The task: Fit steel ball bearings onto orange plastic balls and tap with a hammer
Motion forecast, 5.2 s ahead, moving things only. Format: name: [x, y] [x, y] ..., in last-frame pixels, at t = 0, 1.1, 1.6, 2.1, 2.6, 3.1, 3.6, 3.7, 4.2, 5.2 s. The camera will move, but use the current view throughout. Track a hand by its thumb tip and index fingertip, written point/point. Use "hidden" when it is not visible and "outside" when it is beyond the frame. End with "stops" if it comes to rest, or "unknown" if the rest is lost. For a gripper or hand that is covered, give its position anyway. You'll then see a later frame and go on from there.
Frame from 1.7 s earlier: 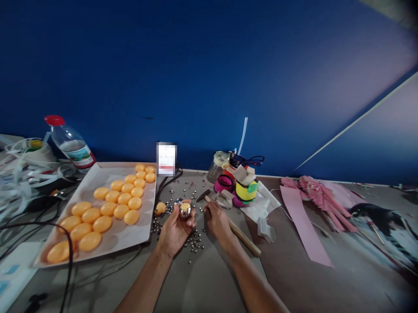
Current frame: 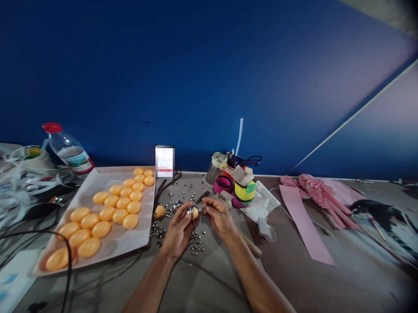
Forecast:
left hand: [191, 213]/[190, 203] [198, 216]/[194, 206] [197, 220]/[196, 208] [197, 222]/[198, 209] [194, 218]/[193, 207] [193, 213]/[192, 205] [197, 216]/[194, 206] stops
right hand: [205, 209]/[204, 201] [202, 211]/[200, 212] [199, 214]/[199, 216] [199, 216]/[201, 216] [205, 219]/[203, 217] [207, 231]/[204, 234] [205, 210]/[205, 208] [205, 209]/[203, 207] [205, 210]/[205, 208] [201, 214]/[202, 216]

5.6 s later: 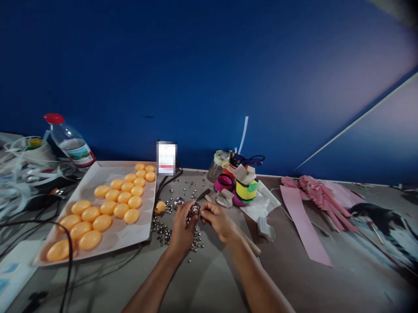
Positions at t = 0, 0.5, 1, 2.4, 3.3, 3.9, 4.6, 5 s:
orange ball studded with steel beads: [195, 209] [196, 209] [196, 210] [185, 205] [194, 209] stops
left hand: [194, 215]/[196, 203] [194, 215]/[196, 203] [193, 216]/[196, 204] [179, 202]/[182, 197] [192, 210]/[192, 201] [195, 212]/[195, 203] [196, 212]/[195, 204] [189, 208]/[190, 201]
right hand: [200, 212]/[202, 213] [198, 212]/[201, 214] [198, 212]/[201, 213] [208, 207]/[205, 208] [201, 208]/[200, 209] [201, 211]/[200, 213] [200, 209]/[203, 210] [203, 217]/[198, 214]

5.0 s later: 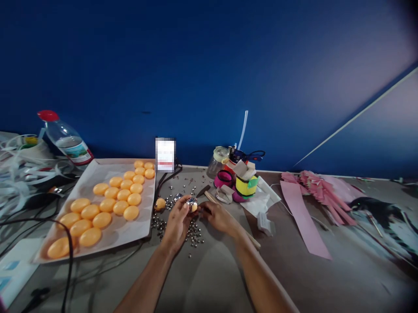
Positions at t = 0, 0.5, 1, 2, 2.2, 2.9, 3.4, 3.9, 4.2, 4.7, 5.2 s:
right hand: [203, 213]/[198, 210] [200, 211]/[197, 212] [204, 201]/[206, 202] [198, 207]/[199, 210] [198, 207]/[199, 208] [203, 203]/[202, 205] [199, 213]/[195, 212] [200, 211]/[196, 212] [200, 211]/[196, 212] [201, 213]/[197, 214] [202, 205]/[202, 205]

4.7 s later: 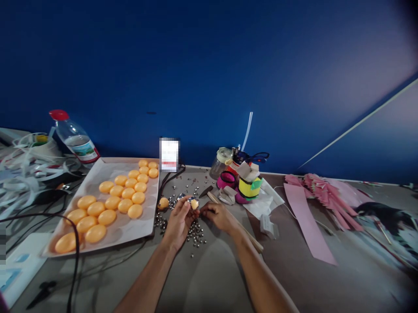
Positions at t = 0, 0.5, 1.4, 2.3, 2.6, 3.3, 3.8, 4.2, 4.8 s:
right hand: [204, 213]/[200, 214] [205, 205]/[205, 205] [203, 209]/[206, 209] [203, 212]/[200, 209] [202, 212]/[199, 214] [205, 207]/[205, 205] [200, 208]/[202, 209] stops

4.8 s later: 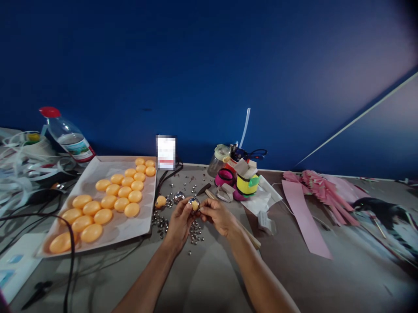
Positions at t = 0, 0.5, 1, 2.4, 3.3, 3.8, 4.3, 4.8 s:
left hand: [191, 204]/[192, 200] [193, 204]/[191, 199] [183, 198]/[187, 199] [187, 200]/[187, 196] [190, 202]/[189, 198] [189, 202]/[189, 199] [191, 204]/[189, 199] [184, 199]/[185, 199]

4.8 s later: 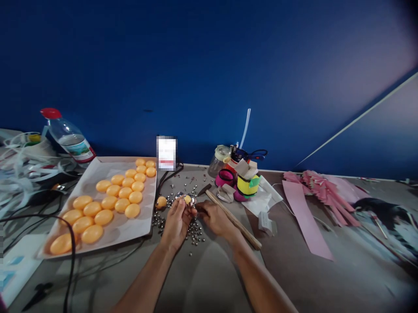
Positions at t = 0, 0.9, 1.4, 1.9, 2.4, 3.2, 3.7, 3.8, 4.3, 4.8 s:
left hand: [185, 200]/[186, 200] [184, 198]/[184, 198] [183, 198]/[184, 198] [187, 201]/[186, 197] [192, 203]/[188, 198] [194, 205]/[188, 201] [194, 206]/[188, 201] [194, 207]/[188, 201] [194, 206]/[189, 200] [187, 200]/[186, 193]
right hand: [201, 213]/[195, 210] [208, 207]/[203, 204] [210, 202]/[204, 200] [206, 203]/[202, 204] [198, 208]/[198, 208] [198, 208]/[199, 208] [198, 209]/[199, 209] [198, 209]/[201, 208] [199, 206]/[202, 207] [199, 213]/[193, 212]

